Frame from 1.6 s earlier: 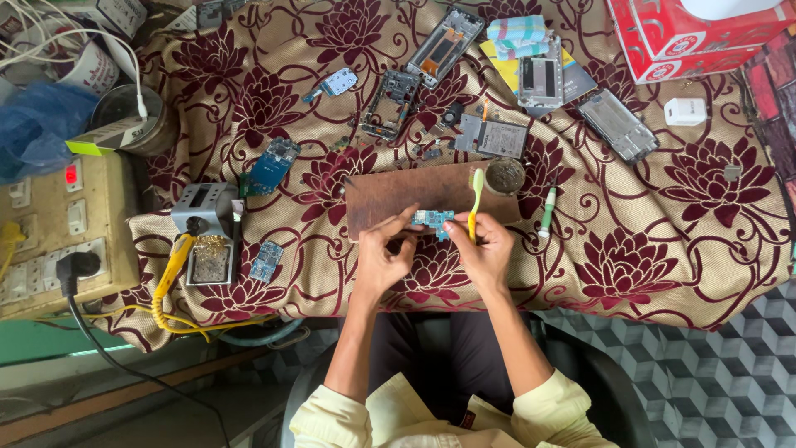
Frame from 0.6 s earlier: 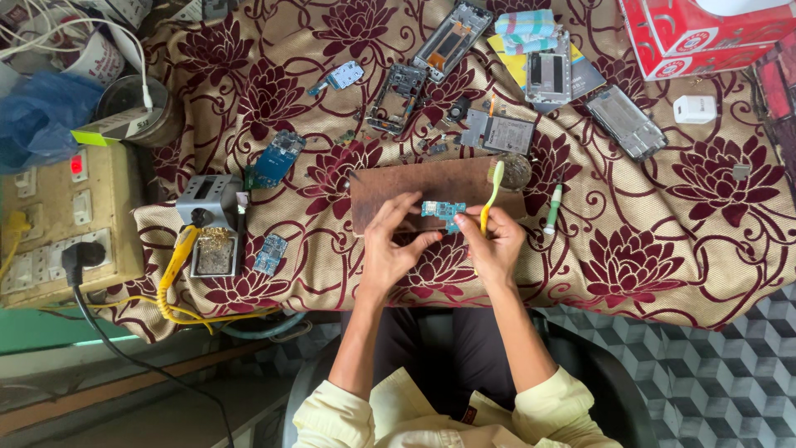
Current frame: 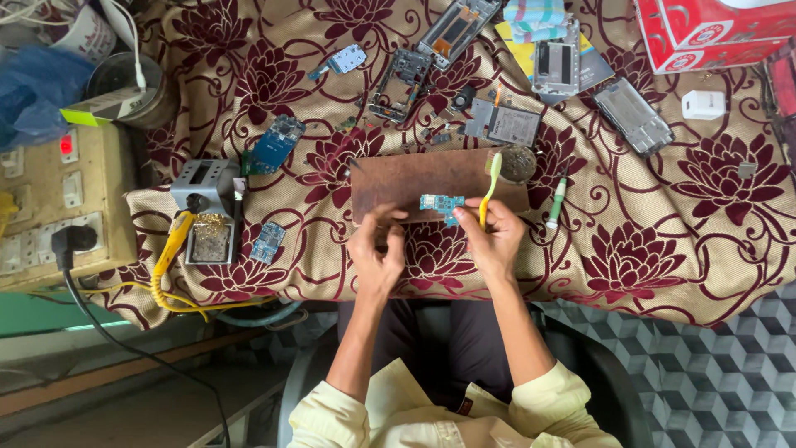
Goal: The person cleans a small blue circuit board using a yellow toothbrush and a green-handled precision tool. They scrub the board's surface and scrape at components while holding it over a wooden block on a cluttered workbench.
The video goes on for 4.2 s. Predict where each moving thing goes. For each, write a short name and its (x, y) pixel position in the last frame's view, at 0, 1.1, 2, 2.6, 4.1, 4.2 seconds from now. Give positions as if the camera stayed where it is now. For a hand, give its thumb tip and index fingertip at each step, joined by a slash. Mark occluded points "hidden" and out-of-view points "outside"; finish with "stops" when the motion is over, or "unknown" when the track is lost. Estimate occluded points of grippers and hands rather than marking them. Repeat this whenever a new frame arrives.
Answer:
small blue circuit board: (442, 204) (425, 218) (427, 219) (428, 221) (390, 218) (390, 218)
yellow toothbrush: (486, 199) (459, 212) (464, 209) (465, 208) (450, 176) (450, 176)
left hand: (393, 227)/(393, 204) (410, 224)/(404, 203) (404, 226)/(408, 208) (423, 234)/(413, 218) (385, 216)/(386, 201) (384, 215)/(385, 198)
right hand: (459, 212)/(464, 203) (443, 223)/(446, 207) (447, 221)/(450, 208) (448, 223)/(451, 208) (503, 217)/(510, 205) (529, 218)/(536, 205)

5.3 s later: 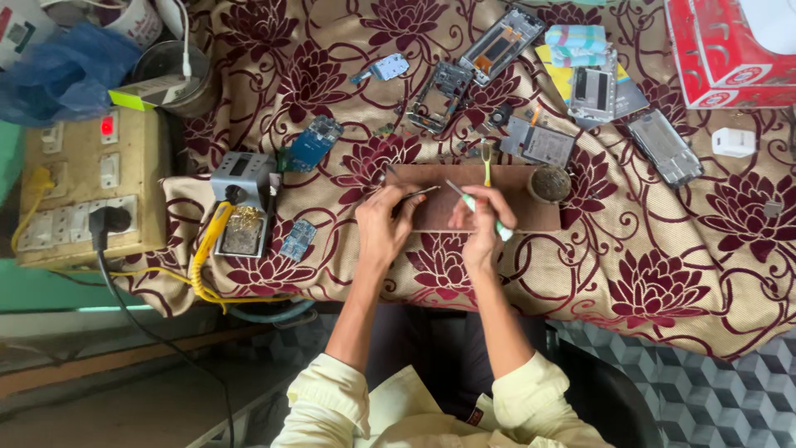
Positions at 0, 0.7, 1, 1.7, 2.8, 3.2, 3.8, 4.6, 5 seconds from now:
small blue circuit board: (419, 193) (429, 197) (431, 199) stops
green-handled precision screwdriver: (474, 205) (478, 228) (478, 229) (476, 229) (480, 229) (479, 230) (482, 227) stops
right hand: (477, 200)/(464, 195) (475, 218)/(469, 216) (475, 216)/(468, 216) (470, 215)/(465, 217) (473, 216)/(464, 217) (473, 215)/(462, 217) (472, 210)/(464, 212) stops

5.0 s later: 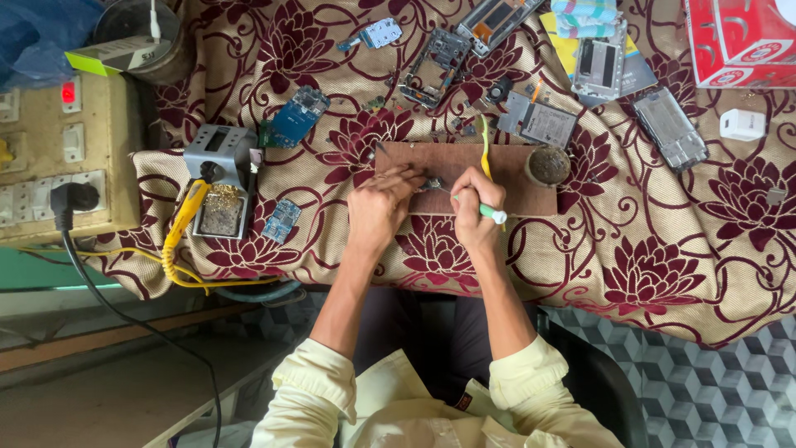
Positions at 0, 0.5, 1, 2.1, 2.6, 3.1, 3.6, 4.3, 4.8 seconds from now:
green-handled precision screwdriver: (476, 207) (477, 212) (487, 209) (465, 224) (463, 220) stops
right hand: (466, 192)/(457, 198) (469, 196)/(459, 201) (477, 181)/(469, 178) (452, 208)/(454, 208) (452, 204)/(455, 208) (445, 197)/(449, 201) (453, 199)/(454, 205) (444, 197)/(451, 200) (446, 192)/(451, 201)

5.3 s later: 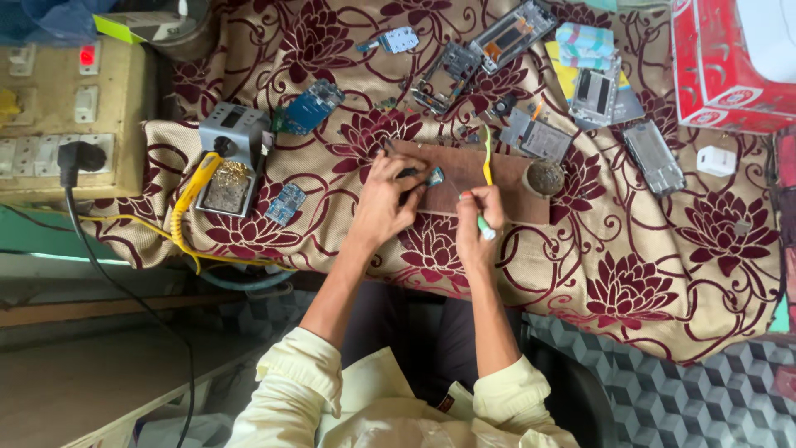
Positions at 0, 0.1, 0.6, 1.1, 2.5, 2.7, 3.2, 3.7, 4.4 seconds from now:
small blue circuit board: (432, 177) (427, 182) (427, 185) (425, 193) (428, 190) (428, 190) (429, 190) (424, 186) (418, 194)
green-handled precision screwdriver: (478, 215) (478, 219) (467, 222) (467, 227) (468, 221) (466, 222) (466, 235) (482, 221) (458, 213)
left hand: (420, 192)/(428, 176) (421, 198)/(427, 169) (428, 197)/(425, 190) (416, 193)/(419, 184) (415, 194)/(428, 184) (417, 193)/(427, 183) (417, 194)/(427, 184) (429, 206)/(433, 198) (418, 195)/(417, 190)
right hand: (466, 195)/(468, 200) (468, 197)/(469, 198) (460, 208)/(453, 202) (457, 216)/(450, 210) (466, 212)/(455, 213) (464, 211)/(451, 212) (464, 218)/(452, 219) (484, 211)/(473, 209) (438, 213)/(442, 195)

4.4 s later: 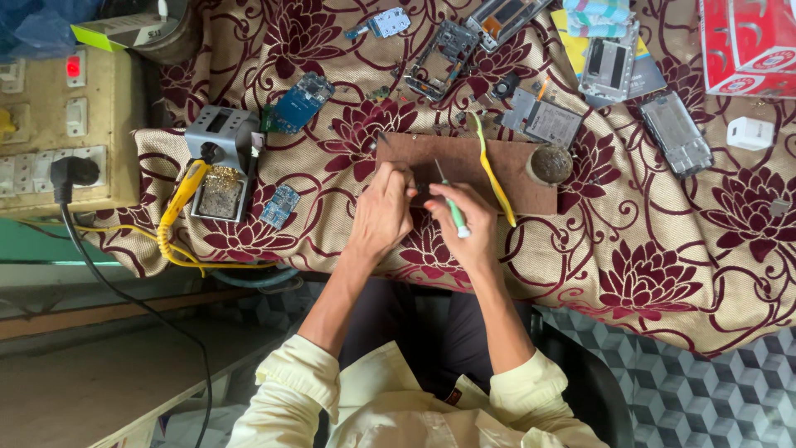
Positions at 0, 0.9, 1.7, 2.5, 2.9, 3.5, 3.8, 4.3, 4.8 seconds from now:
green-handled precision screwdriver: (451, 204) (449, 215) (457, 212) (458, 215) (455, 218) (460, 208) (443, 219) (437, 225) (438, 230)
left hand: (409, 188)/(407, 182) (407, 185)/(387, 167) (406, 201)/(403, 194) (410, 204)/(406, 206) stops

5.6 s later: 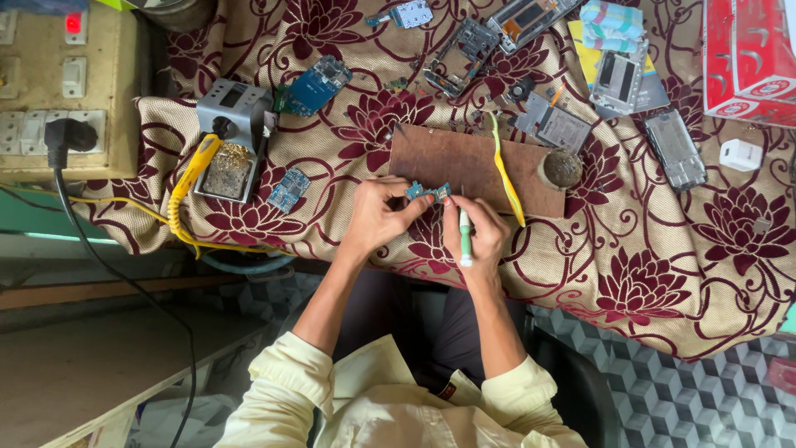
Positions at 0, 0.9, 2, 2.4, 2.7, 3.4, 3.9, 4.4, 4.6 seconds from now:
small blue circuit board: (428, 192) (421, 191) (421, 177) stops
green-handled precision screwdriver: (464, 228) (496, 225) (480, 197) (479, 193) (469, 193) (473, 205) (465, 198) (465, 199) (472, 204)
left hand: (427, 201)/(416, 200) (421, 195)/(421, 202) (426, 184)/(424, 172) stops
right hand: (448, 200)/(454, 196) (483, 194)/(474, 176) (477, 177)/(462, 184) (473, 171)/(457, 182) (463, 171)/(452, 181) (472, 187)/(468, 204) (461, 179)/(458, 193) (463, 178)/(458, 192) (468, 182)/(461, 197)

